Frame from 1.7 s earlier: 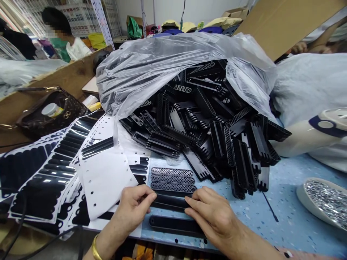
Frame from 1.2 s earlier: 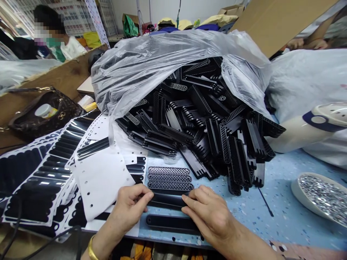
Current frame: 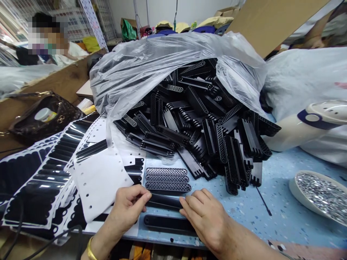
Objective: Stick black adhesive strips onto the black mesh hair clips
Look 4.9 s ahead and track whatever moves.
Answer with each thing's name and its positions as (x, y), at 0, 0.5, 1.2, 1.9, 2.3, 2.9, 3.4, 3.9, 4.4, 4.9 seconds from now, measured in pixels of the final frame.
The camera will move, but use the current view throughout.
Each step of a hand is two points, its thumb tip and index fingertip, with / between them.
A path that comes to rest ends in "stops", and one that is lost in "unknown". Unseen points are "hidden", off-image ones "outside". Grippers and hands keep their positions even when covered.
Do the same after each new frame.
black mesh hair clip: (165, 203) (165, 204) (172, 208) (172, 204) (172, 202) (170, 203) (174, 203) (178, 207) (177, 209) (163, 208)
glossy black adhesive strip: (165, 200) (165, 200) (172, 203) (172, 200) (172, 198) (170, 199) (174, 200) (178, 203) (177, 206) (163, 204)
left hand: (150, 193)/(150, 202) (150, 193)/(149, 203) (148, 196)/(153, 199) (156, 202)/(158, 205) (157, 200)/(158, 201) (158, 201)/(163, 203) (158, 201)/(167, 200) (157, 201)/(173, 201) (170, 196)/(161, 201) (152, 217)/(155, 213)
right hand: (183, 205)/(177, 203) (187, 208)/(179, 205) (196, 196)/(198, 212) (179, 198)/(187, 209) (184, 211)/(187, 204) (184, 206)/(176, 198) (198, 202)/(205, 216) (192, 198)/(196, 215) (186, 199)/(187, 207) (182, 212)/(174, 202)

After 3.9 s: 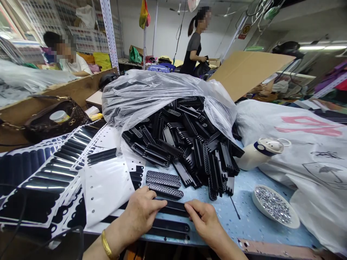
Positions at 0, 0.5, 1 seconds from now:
black mesh hair clip: (172, 209) (172, 211) (162, 207)
glossy black adhesive strip: (172, 206) (172, 209) (162, 204)
left hand: (156, 203)/(168, 204) (166, 200)/(158, 205) (153, 214)/(156, 211)
right hand: (184, 201)/(186, 218) (180, 201)/(179, 210) (177, 211)/(170, 204)

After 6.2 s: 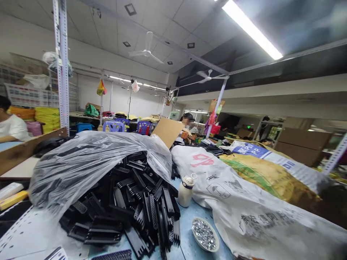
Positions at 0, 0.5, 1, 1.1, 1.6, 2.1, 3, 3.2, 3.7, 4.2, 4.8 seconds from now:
glossy black adhesive strip: hidden hidden hidden outside outside (117, 256) outside stops

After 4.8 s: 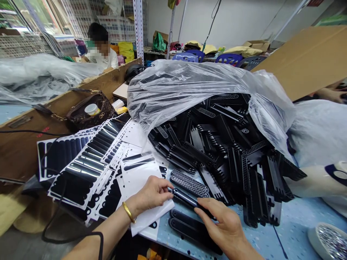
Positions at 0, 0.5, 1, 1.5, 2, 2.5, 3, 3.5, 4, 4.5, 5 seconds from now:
left hand: (173, 196)/(176, 193) (172, 196)/(176, 193) (172, 196)/(175, 194) (172, 196)/(175, 195) (173, 195)/(175, 195) (174, 195)/(175, 194) (178, 187)/(175, 191) (176, 188)/(173, 193) (178, 188)/(173, 194) (180, 190)/(173, 195) (176, 189)/(172, 197)
right hand: (199, 204)/(196, 203) (198, 204)/(192, 203) (198, 204)/(192, 205) (198, 204)/(191, 205) (198, 205)/(191, 205) (197, 205)/(190, 206) (196, 206)/(191, 208) (195, 206)/(191, 207) (197, 207)/(190, 204) (198, 206)/(192, 203) (200, 206)/(194, 202)

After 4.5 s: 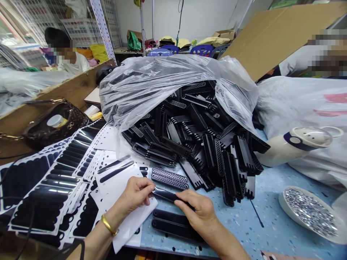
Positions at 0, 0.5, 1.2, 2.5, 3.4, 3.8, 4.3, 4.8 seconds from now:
black mesh hair clip: (168, 198) (168, 197) (171, 198) (175, 201) stops
glossy black adhesive strip: (168, 195) (168, 195) (171, 196) (175, 198) (174, 196) stops
left hand: (158, 186)/(154, 193) (156, 186)/(154, 195) (168, 199)/(169, 199) (169, 197)/(174, 195) (167, 196)/(169, 193) (163, 189)/(172, 189) stops
right hand: (177, 198)/(172, 197) (179, 198)/(172, 195) (179, 198)/(172, 198) (193, 201)/(190, 197) (188, 196)/(194, 207) (188, 195)/(193, 204) (187, 193)/(194, 202) (188, 192)/(195, 203)

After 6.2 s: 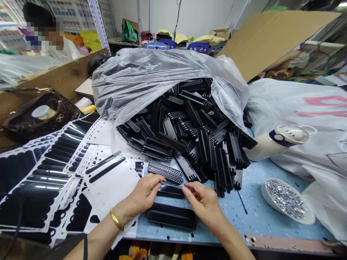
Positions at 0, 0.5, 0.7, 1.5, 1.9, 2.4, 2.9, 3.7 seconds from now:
glossy black adhesive strip: (171, 188) (173, 191) (172, 190) (167, 190) (170, 191) (171, 195) (168, 194) (166, 194)
white backing sheet with a few black strips: (113, 189) (113, 189) (113, 189) (113, 189) (113, 189) (113, 189) (113, 189) (120, 189)
left hand: (160, 183)/(167, 184) (160, 183)/(167, 185) (162, 185)/(167, 187) (163, 195)/(166, 191) (170, 193)/(167, 190) (160, 179)/(161, 189) (158, 182)/(151, 192) (108, 196)/(107, 175)
right hand: (183, 187)/(181, 189) (186, 190)/(182, 194) (189, 187)/(183, 188) (166, 185)/(181, 196) (176, 187)/(176, 193) (186, 183)/(180, 192) (180, 187)/(188, 204) (128, 207)/(121, 196)

